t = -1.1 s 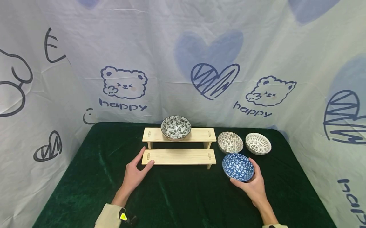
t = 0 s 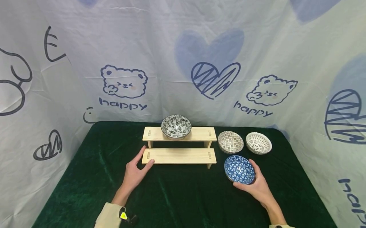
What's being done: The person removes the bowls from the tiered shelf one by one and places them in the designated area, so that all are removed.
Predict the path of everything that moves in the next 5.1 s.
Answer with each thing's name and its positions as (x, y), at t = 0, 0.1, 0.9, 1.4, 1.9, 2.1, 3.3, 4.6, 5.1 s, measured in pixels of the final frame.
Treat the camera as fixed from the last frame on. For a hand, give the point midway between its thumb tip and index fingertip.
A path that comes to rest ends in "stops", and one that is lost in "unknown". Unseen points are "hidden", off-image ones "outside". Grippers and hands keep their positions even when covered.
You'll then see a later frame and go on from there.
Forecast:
right hand: (239, 166) (239, 165) (237, 155) (226, 151) (217, 146) (215, 145) (191, 134) (179, 126) (178, 126)

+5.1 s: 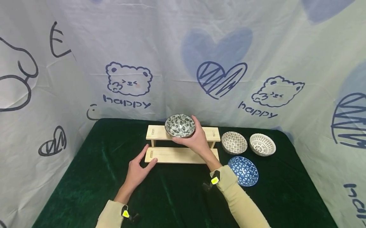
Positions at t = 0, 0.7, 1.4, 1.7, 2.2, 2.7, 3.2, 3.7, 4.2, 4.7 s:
black and white floral bowl: (180, 126) (183, 130) (190, 135) (191, 136) (195, 137) (202, 138) (214, 141) (231, 143) (247, 149) (260, 155)
right hand: (182, 126) (184, 129) (190, 134) (192, 136) (196, 136) (202, 137) (213, 140) (230, 143) (246, 148) (257, 153)

